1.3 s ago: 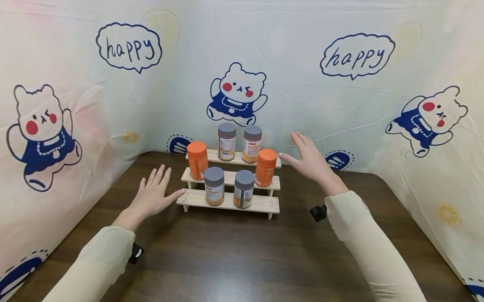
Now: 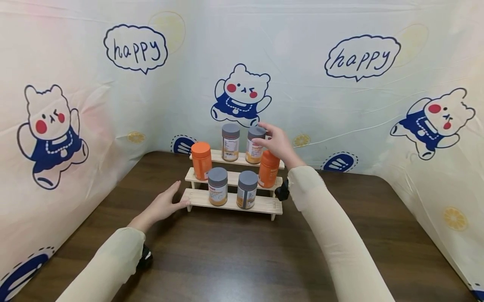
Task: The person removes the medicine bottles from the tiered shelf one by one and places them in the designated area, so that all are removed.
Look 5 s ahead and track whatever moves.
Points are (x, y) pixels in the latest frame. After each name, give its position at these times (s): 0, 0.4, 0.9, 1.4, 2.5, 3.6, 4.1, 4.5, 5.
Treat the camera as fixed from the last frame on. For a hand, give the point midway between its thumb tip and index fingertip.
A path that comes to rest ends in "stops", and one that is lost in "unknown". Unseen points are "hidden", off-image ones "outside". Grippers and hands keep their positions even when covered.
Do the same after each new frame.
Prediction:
gray-capped medicine bottle: (255, 145) (255, 145) (255, 145) (256, 146) (292, 132) (308, 165) (307, 178) (304, 182) (304, 182)
right hand: (248, 131) (248, 131) (249, 132) (251, 132) (291, 119) (307, 154) (305, 167) (302, 172) (300, 173)

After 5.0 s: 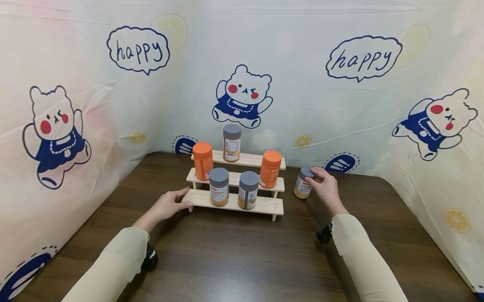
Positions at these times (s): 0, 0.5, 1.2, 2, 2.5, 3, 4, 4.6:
right hand: (301, 174) (302, 174) (301, 172) (288, 137) (258, 123) (235, 123) (221, 130) (224, 130)

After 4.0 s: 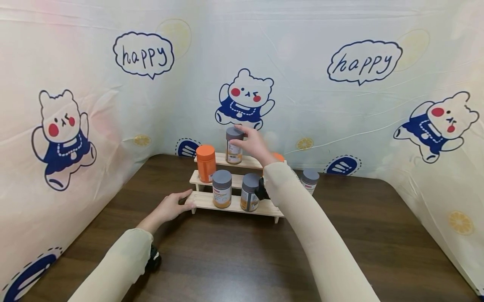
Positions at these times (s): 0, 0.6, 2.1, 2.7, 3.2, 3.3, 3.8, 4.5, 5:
gray-capped medicine bottle: (234, 146) (235, 146) (261, 135) (291, 136) (320, 143) (324, 145) (339, 163) (333, 182) (328, 189)
right hand: (224, 132) (227, 133) (258, 120) (292, 121) (322, 129) (327, 131) (341, 150) (332, 171) (325, 178)

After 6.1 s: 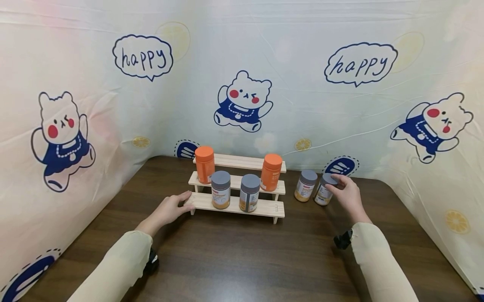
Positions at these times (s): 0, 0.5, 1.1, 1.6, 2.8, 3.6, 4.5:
orange medicine bottle: (271, 172) (271, 172) (271, 172) (271, 172) (271, 172) (280, 167) (331, 158)
right hand: (322, 180) (323, 161) (293, 150) (272, 158) (264, 163) (275, 158) (332, 146)

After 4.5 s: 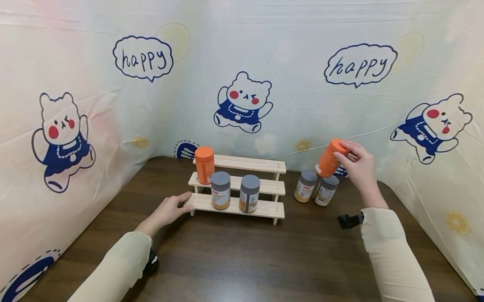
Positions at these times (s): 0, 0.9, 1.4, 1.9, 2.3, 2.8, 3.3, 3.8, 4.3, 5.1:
orange medicine bottle: (330, 159) (358, 178) (349, 192) stops
right hand: (331, 146) (358, 167) (347, 181) (343, 184) (343, 185) (344, 179) (334, 159) (295, 147) (246, 146) (201, 151)

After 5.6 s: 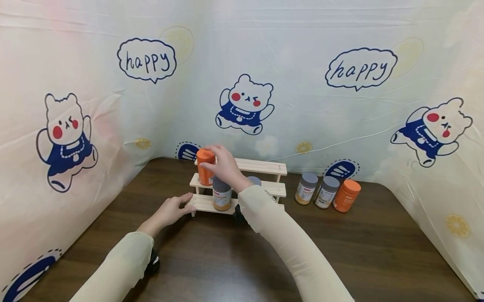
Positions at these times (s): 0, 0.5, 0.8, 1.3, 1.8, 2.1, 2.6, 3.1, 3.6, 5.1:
orange medicine bottle: (206, 167) (205, 167) (205, 167) (206, 164) (216, 149) (230, 142) (258, 144) (286, 155) (302, 173) (309, 204)
right hand: (194, 156) (195, 157) (195, 157) (196, 153) (207, 138) (224, 131) (253, 131) (284, 143) (302, 163) (304, 196)

